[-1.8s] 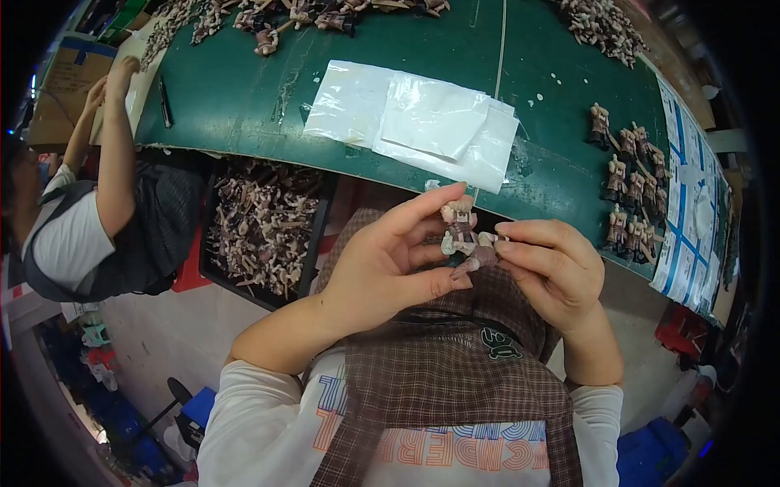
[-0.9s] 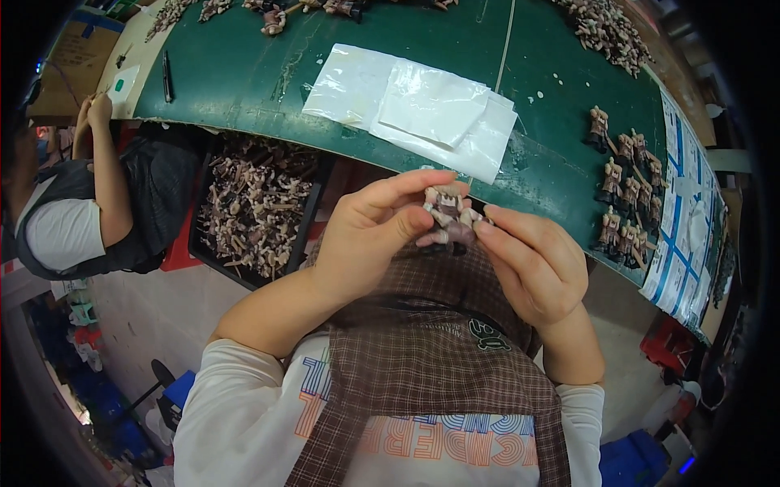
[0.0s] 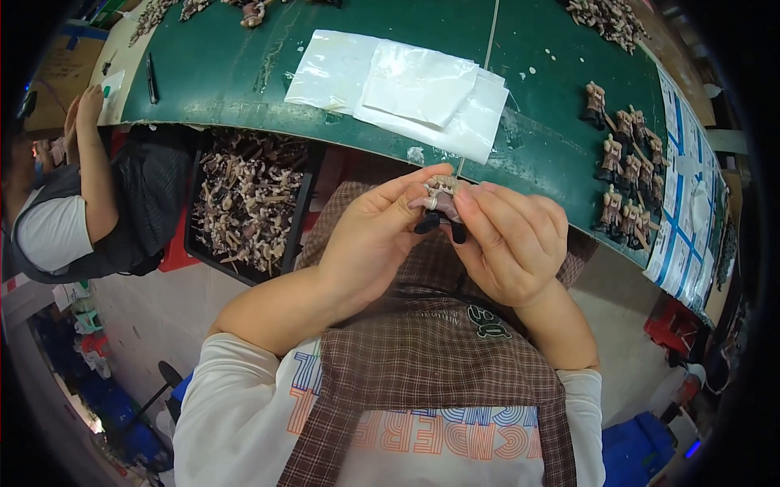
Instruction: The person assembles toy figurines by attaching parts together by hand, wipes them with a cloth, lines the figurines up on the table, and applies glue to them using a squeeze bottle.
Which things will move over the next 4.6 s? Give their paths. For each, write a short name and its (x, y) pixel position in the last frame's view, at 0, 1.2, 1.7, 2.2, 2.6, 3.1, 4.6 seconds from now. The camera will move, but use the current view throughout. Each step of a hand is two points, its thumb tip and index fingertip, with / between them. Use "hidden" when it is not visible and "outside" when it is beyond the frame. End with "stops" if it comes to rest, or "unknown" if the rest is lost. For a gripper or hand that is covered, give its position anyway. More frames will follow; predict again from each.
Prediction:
headless figurine body with black boots: (594, 103) (594, 103) (594, 103) (560, 119) (476, 256) (441, 244) (393, 196)
figurine arms piece: hidden hidden hidden hidden (553, 33) (543, 87) (436, 77)
left hand: (424, 191)/(444, 166) (340, 195)/(350, 180) (569, 174)/(593, 143) (537, 134)/(554, 88) (462, 286)/(487, 221) (435, 283)/(456, 209) (395, 242)/(415, 154)
right hand: (469, 230)/(462, 192) (599, 56)/(598, 39) (566, 39)/(558, 21) (579, 39)/(570, 22) (560, 31)/(548, 16) (549, 87)/(547, 71) (465, 97)/(473, 95)

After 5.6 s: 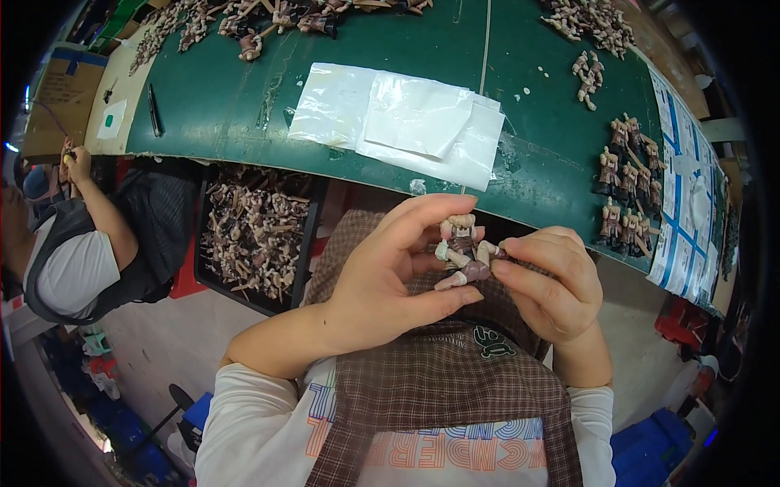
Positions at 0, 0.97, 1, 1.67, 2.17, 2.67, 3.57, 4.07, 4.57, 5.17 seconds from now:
headless figurine body with black boots: (461, 240) (458, 246) (457, 248) (386, 214) hidden hidden hidden hidden hidden hidden
figurine arms piece: (473, 268) (455, 247) (453, 249) (397, 206) hidden hidden hidden hidden hidden hidden
headless figurine body with black boots: (609, 225) (609, 225) (609, 225) (609, 225) (609, 225) (557, 234) (462, 274) (448, 265) (433, 256) (444, 254)
figurine arms piece: hidden hidden hidden hidden hidden hidden (548, 82) (438, 99) (424, 99) (476, 106)
left hand: (466, 301)/(465, 196) (443, 236)/(461, 211) (442, 236)/(460, 212) (368, 203)/(373, 199) (311, 184)/(303, 176) (516, 240)/(526, 213) (460, 309)/(479, 243) (447, 298)/(463, 231) (427, 292)/(440, 218) (441, 301)/(450, 209)
right hand: (504, 280)/(500, 263) (469, 267)/(472, 229) (470, 266)/(473, 230) (431, 263)/(422, 222) (564, 242)/(586, 219) (539, 261)/(575, 213) (553, 98)/(560, 94) (471, 115)/(472, 104) (455, 115)/(458, 110) (498, 137)/(498, 123)

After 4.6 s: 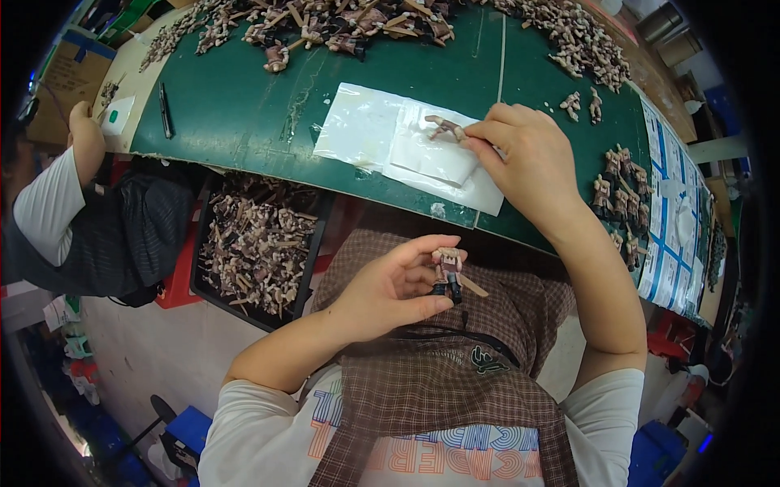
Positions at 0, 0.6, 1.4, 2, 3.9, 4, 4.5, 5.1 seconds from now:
headless figurine body with black boots: (448, 273) (462, 270) (477, 274) (473, 273) hidden hidden hidden hidden
figurine arms piece: (445, 127) (493, 136) (489, 300) (477, 289) hidden hidden hidden hidden
headless figurine body with black boots: (601, 197) (601, 197) (601, 197) (601, 197) (601, 197) (601, 197) (514, 287) (444, 300)
figurine arms piece: (570, 106) (570, 106) (570, 106) (570, 106) (570, 106) (570, 106) (570, 106) (550, 115)
left hand: (442, 306)/(453, 237) (458, 313)/(466, 229) (467, 328)/(489, 243) (462, 280)/(476, 244) (319, 229)/(311, 209) (339, 245)/(334, 225) (505, 253)/(520, 233) (450, 329)/(468, 281)
right hand: (472, 143)/(474, 139) (511, 165)/(511, 152) (508, 307)/(511, 292) (504, 300)/(508, 284) (593, 226)/(612, 197) (594, 226)/(613, 195) (538, 278)/(542, 228) (554, 130)/(558, 114)

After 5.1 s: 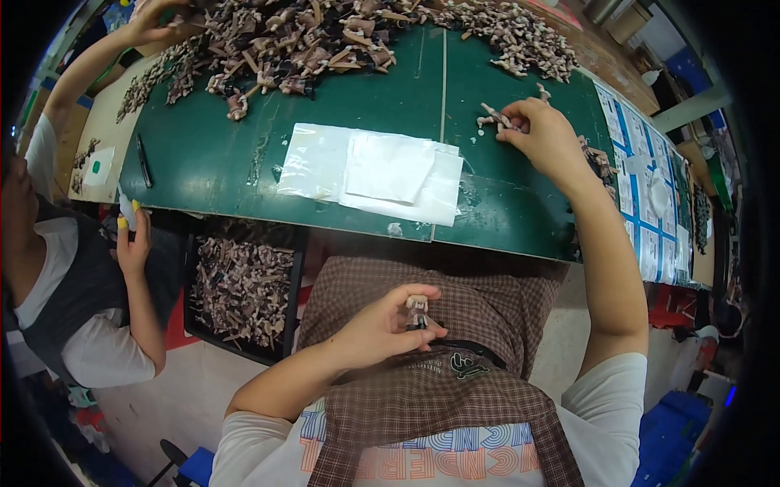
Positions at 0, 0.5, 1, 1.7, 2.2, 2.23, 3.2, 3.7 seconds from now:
headless figurine body with black boots: (417, 313) (428, 308) (405, 298) (412, 273) (427, 280) (428, 280) (418, 277) (400, 292)
figurine arms piece: (500, 119) (412, 140) (394, 155) (430, 277) (441, 293) (441, 293) (423, 281) (395, 289)
left hand: (427, 339)/(438, 292) (428, 338)/(441, 282) (408, 330)/(414, 265) (419, 314)/(415, 237) (433, 324)/(432, 244) (433, 325)/(432, 243) (407, 276)/(420, 242) (382, 279)/(393, 266)
right hand: (506, 133)/(508, 117) (445, 155)/(443, 147) (422, 166)/(423, 162) (458, 276)/(456, 263) (464, 301)/(462, 288) (465, 302)/(462, 288) (444, 312)/(436, 272) (420, 315)/(414, 277)

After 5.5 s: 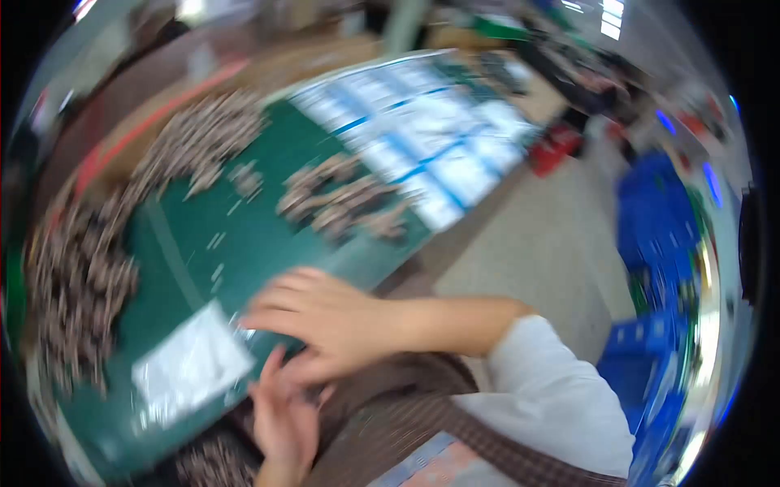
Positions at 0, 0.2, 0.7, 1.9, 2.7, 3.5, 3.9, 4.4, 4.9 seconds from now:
headless figurine body with black boots: hidden (312, 408) (322, 423) (320, 407) (287, 413) (280, 399) (284, 396) (280, 409) (275, 400)
figurine arms piece: (246, 181) hidden hidden (254, 291) (179, 365) (276, 427) (278, 424) (274, 433) (262, 420)
left hand: (259, 380)/(294, 346) (281, 395)/(296, 372) (325, 433)/(301, 385) (325, 433)/(298, 387) (298, 440)/(263, 399) (300, 431)/(248, 382) (310, 429)/(254, 381) (276, 434)/(255, 396) (258, 410)/(252, 381)
right hand: (291, 361)/(265, 311) (254, 174)/(264, 152) (271, 272)/(270, 259) (296, 282)/(291, 267) (213, 343)/(220, 334) (313, 409)/(297, 406) (315, 405)/(298, 404) (317, 410)/(300, 409) (303, 409)/(272, 398)

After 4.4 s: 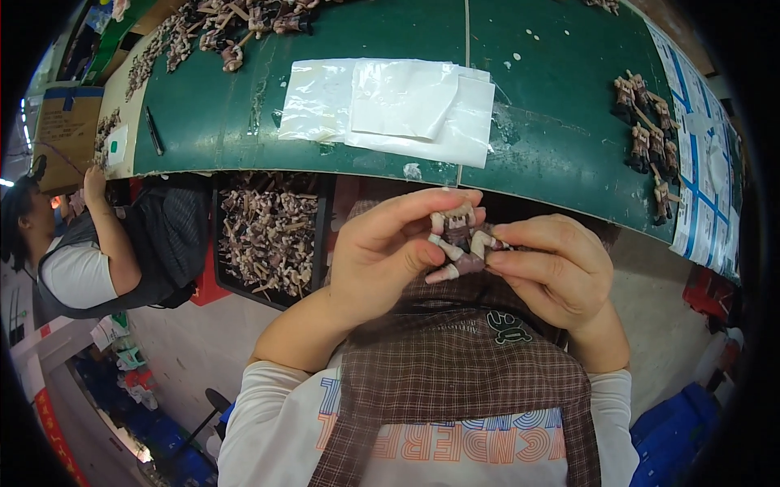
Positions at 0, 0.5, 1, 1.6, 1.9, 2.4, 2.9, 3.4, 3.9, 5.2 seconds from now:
headless figurine body with black boots: (456, 230) (448, 215) (450, 235) hidden hidden hidden hidden hidden hidden hidden
figurine arms piece: (467, 258) (450, 225) (451, 226) hidden hidden hidden hidden hidden hidden hidden
headless figurine body with black boots: (640, 145) (640, 145) (640, 145) (640, 145) (640, 145) (508, 210) (549, 160) (589, 219) (454, 260) (394, 205)
figurine arms piece: hidden hidden hidden hidden hidden hidden hidden (554, 31) (550, 68) (442, 166)
left hand: (441, 256)/(458, 191) (431, 210)/(444, 173) (434, 220)/(453, 204) (250, 180)/(243, 177) (297, 189)/(299, 189) (491, 207)/(512, 174) (532, 253)/(524, 160) (576, 246)/(590, 186) (452, 298)/(461, 221) (411, 249)/(399, 162)
right hand: (497, 268)/(497, 253) (475, 251)/(473, 211) (467, 253)/(467, 225) (490, 248)/(491, 233) (637, 180)/(669, 146) (520, 235)/(528, 154) outside (556, 30)/(550, 15) (558, 96)/(566, 84) (478, 173)/(471, 151)

